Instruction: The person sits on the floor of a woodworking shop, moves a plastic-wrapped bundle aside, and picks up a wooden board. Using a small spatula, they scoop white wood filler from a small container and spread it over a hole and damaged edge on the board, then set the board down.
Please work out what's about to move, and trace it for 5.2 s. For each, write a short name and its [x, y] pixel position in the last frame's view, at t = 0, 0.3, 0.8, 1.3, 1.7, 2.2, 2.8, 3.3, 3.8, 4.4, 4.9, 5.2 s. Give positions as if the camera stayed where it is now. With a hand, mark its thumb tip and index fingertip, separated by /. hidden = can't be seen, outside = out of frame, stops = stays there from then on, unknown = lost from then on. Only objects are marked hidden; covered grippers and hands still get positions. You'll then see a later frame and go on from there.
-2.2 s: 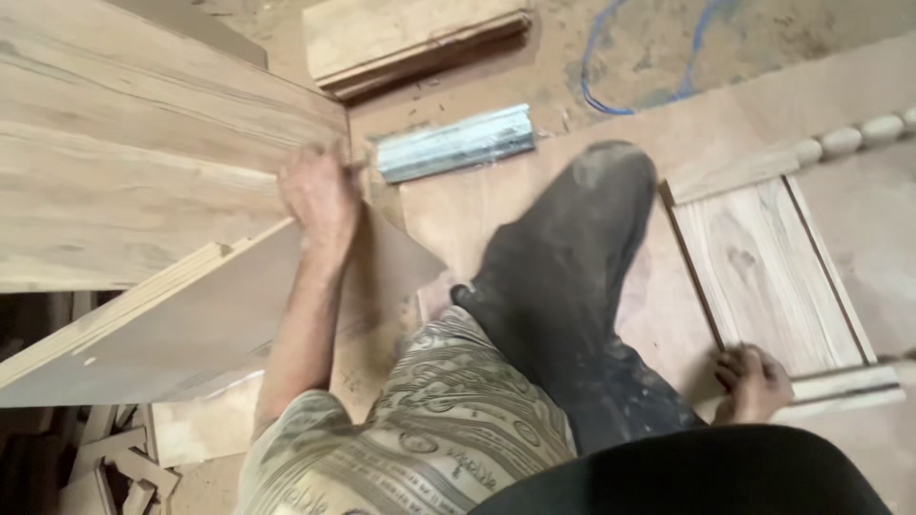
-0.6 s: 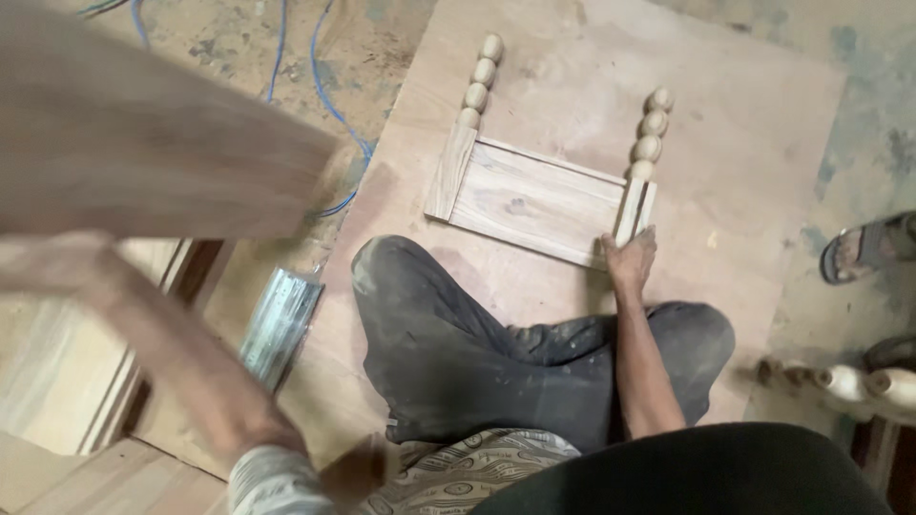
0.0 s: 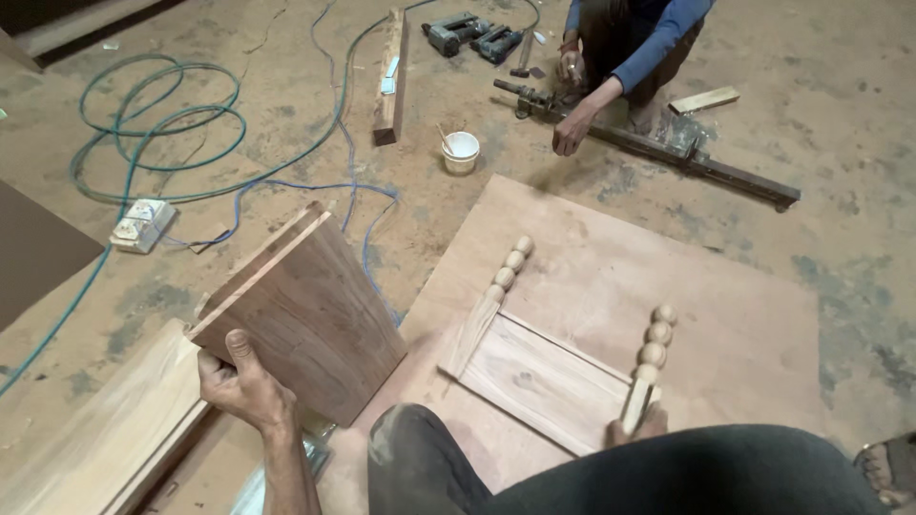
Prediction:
wide wooden board: [303, 318] [312, 318] [301, 315] [303, 315] [294, 315] [300, 320] [336, 344] [335, 385] [302, 389] [401, 342] [412, 320] [419, 308]
wooden panel with two turned legs: [551, 383] [536, 356] [508, 339] [514, 351] [558, 333] [564, 331] [576, 354] stops
small white cup of filler: [459, 152] [459, 152] [459, 152] [459, 152] [459, 152] [459, 152] [459, 152] [461, 276] [467, 276] [693, 360] [776, 454] [759, 453]
left hand: [234, 329]/[234, 336] [244, 342]/[226, 331] [259, 347]/[246, 340] [255, 353]/[256, 358] [263, 363]/[259, 359] [263, 375]/[259, 371] [286, 366]/[196, 358] [313, 418]/[204, 398] [272, 430]/[208, 438] [344, 382]/[338, 368] unknown
right hand: [613, 414]/[643, 400] [554, 406]/[591, 406] [541, 441]/[571, 396] [553, 455]/[574, 420] [646, 385]/[682, 385] [614, 376]/[655, 356] [562, 309]/[603, 278] [485, 267]/[490, 277] [473, 282]/[478, 278] [711, 397]/[708, 396] [760, 476]/[762, 481] [746, 412]/[751, 386]

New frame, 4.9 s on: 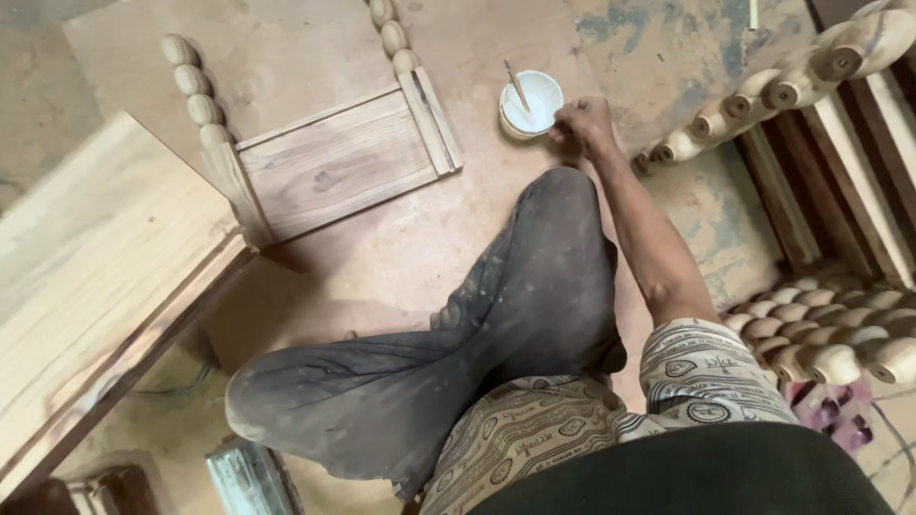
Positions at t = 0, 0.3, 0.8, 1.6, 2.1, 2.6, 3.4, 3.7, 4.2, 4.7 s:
wide wooden board: [170, 300] [154, 289] [116, 263] [142, 253] [186, 247] [97, 250] [161, 257] [164, 251] [159, 252] [122, 256]
small white cup of filler: [531, 106] [502, 139] [502, 139] [502, 139] [502, 139] [502, 139] [502, 139] [502, 139] [520, 94] [528, 105]
small flat spatula: [517, 87] hidden hidden hidden hidden [559, 121] [550, 128] [547, 131] [561, 125] [575, 119]
right hand: [555, 108]/[559, 109] [510, 68]/[498, 38] [560, 71]/[564, 75] [397, 16]/outside outside [552, 121]/[571, 107] [549, 123]/[552, 125] [561, 126]/[556, 129] [550, 101]/[552, 98] [582, 118]/[586, 127]

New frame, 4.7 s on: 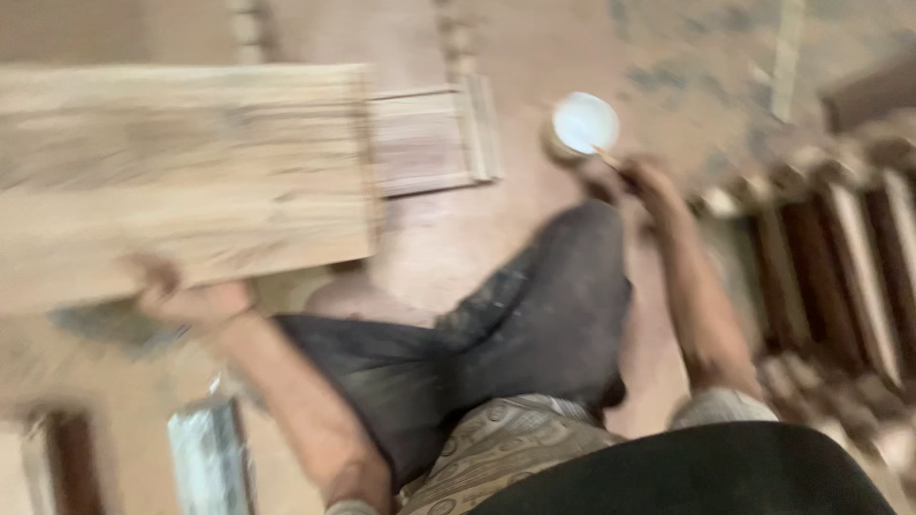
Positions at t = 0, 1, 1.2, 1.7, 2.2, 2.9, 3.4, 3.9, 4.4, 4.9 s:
wide wooden board: [150, 179] [153, 173] [153, 178] [150, 176] [152, 169] [153, 171] [155, 169] [141, 168] [141, 157] [138, 167]
small flat spatula: [610, 159] [423, 98] [403, 88] [404, 137] [438, 192] [401, 191] [365, 139] [411, 214] [423, 198] [434, 183]
left hand: [153, 260]/[154, 220] [205, 237]/[207, 188] [204, 241]/[205, 189] [198, 246]/[202, 197] [191, 251]/[198, 200] [183, 252]/[189, 204] [183, 249]/[187, 202] [182, 252]/[188, 205] [180, 251]/[185, 202] [185, 250]/[191, 216]
right hand: [616, 160]/[618, 169] [446, 146]/[438, 114] [431, 136]/[428, 100] [430, 187]/[433, 156] [448, 228]/[446, 202] [422, 230]/[419, 203] [406, 192]/[399, 160] [432, 249]/[429, 223] [453, 225]/[443, 205] [475, 194]/[469, 190]

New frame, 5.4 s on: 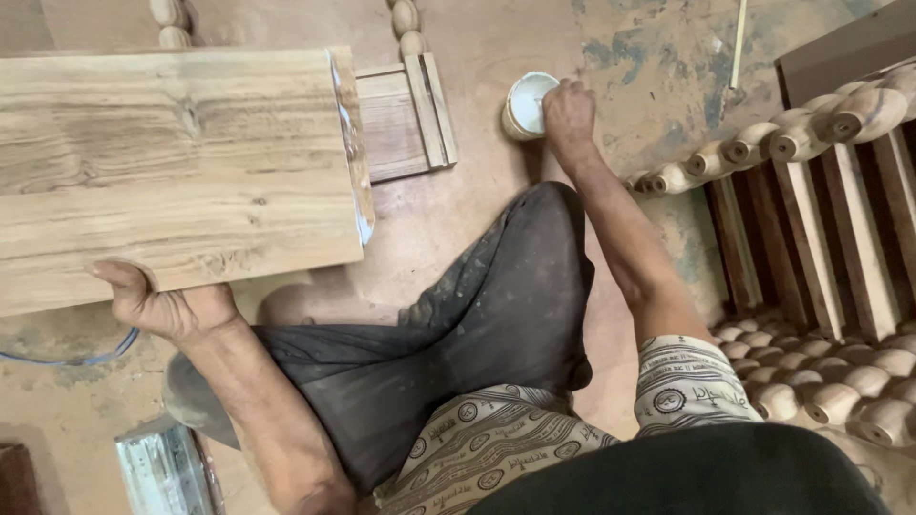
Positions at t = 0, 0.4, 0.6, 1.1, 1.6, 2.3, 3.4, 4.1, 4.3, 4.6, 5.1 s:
wide wooden board: [136, 172] [138, 163] [132, 169] [87, 151] [98, 144] [119, 156] [144, 169] [152, 156] [164, 141] [149, 144] [126, 161]
small flat spatula: [541, 100] [559, 141] [568, 156] [502, 120] [439, 75] [453, 93] [430, 205] [422, 105] [426, 110] [429, 89] [426, 241]
left hand: [100, 263]/[100, 207] [138, 253]/[120, 201] [157, 262]/[134, 217] [186, 233]/[148, 183] [192, 227]/[157, 180] [194, 228]/[165, 175] [189, 225]/[165, 178] [186, 226]/[164, 178] [187, 228]/[158, 176] [187, 228]/[158, 178] [172, 231]/[148, 190]
right hand: [556, 103]/[555, 101] [575, 145]/[568, 143] [587, 164]/[583, 168] [533, 162]/[524, 144] [493, 108]/[481, 90] [509, 120]/[493, 103] [498, 228]/[470, 214] [487, 142]/[461, 115] [502, 148]/[471, 123] [491, 123]/[468, 103] [476, 260]/[460, 248]

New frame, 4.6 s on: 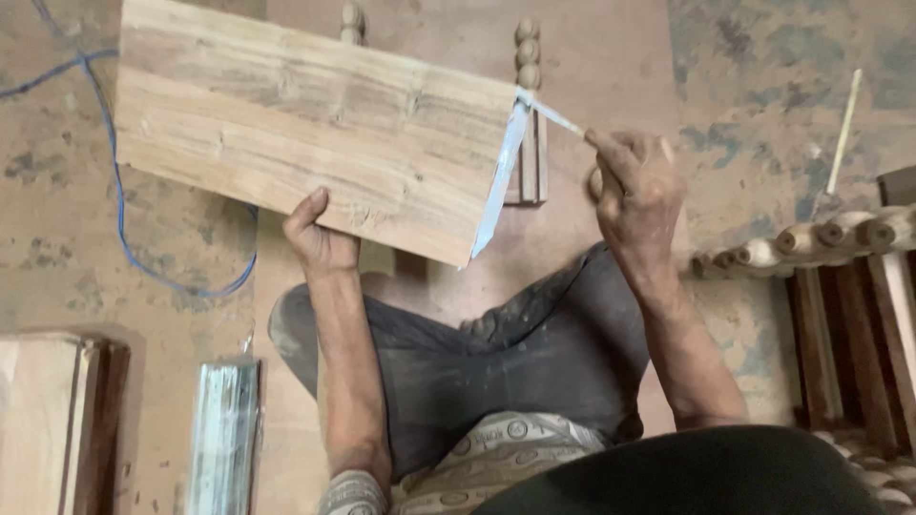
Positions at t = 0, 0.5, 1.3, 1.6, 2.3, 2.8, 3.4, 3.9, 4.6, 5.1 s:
wide wooden board: [318, 129] [298, 138] [251, 168] [236, 300] [233, 324] [231, 324] [272, 316] [278, 321] [245, 328] [245, 323]
small flat spatula: [561, 122] [516, 252] [562, 240] [534, 261] [479, 288] [493, 251] [646, 173] [640, 200] [581, 298] [515, 271]
left hand: [323, 198]/[312, 157] [311, 198]/[302, 164] [267, 225]/[279, 169] [265, 261]/[271, 198] [246, 246]/[248, 199] [254, 232]/[255, 192] [238, 222]/[261, 214] [236, 234]/[251, 214] [271, 254]/[281, 219] [261, 243]/[272, 210]
right hand: [605, 159]/[591, 137] [557, 279]/[546, 264] [572, 269]/[558, 252] [552, 288]/[539, 268] [498, 300]/[495, 289] [548, 263]/[525, 251] [675, 188]/[665, 177] [657, 202]/[649, 199] [600, 314]/[591, 299] [548, 283]/[542, 270]

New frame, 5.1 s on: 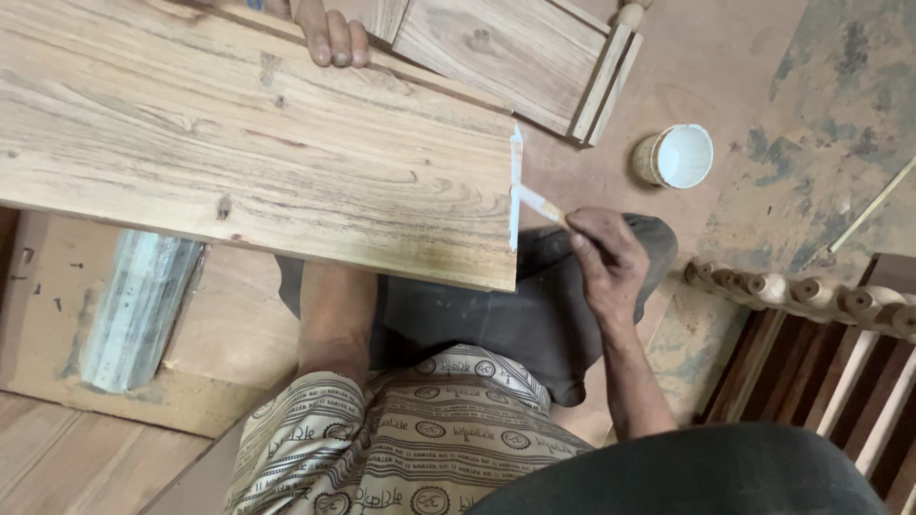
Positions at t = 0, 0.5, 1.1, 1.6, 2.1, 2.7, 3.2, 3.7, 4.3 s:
wide wooden board: [222, 143] [236, 150] [227, 133] [288, 121] [480, 96] [419, 39] [463, 75] [461, 67] [453, 69]
small flat spatula: [545, 209] [552, 309] [555, 160] [705, 164] [669, 180] [641, 194] [663, 205] [617, 147] [608, 165]
left hand: [270, 47]/[299, 6] [273, 47]/[302, 12] [277, 35]/outside [280, 30]/[306, 19] outside outside outside outside outside
right hand: [573, 235]/[575, 219] [606, 300]/[596, 290] [592, 201]/[590, 183] [711, 203]/[712, 187] [658, 164]/[658, 162] [654, 203]/[648, 201] [668, 221]/[664, 208] [601, 199]/[618, 179] [593, 213]/[605, 196]

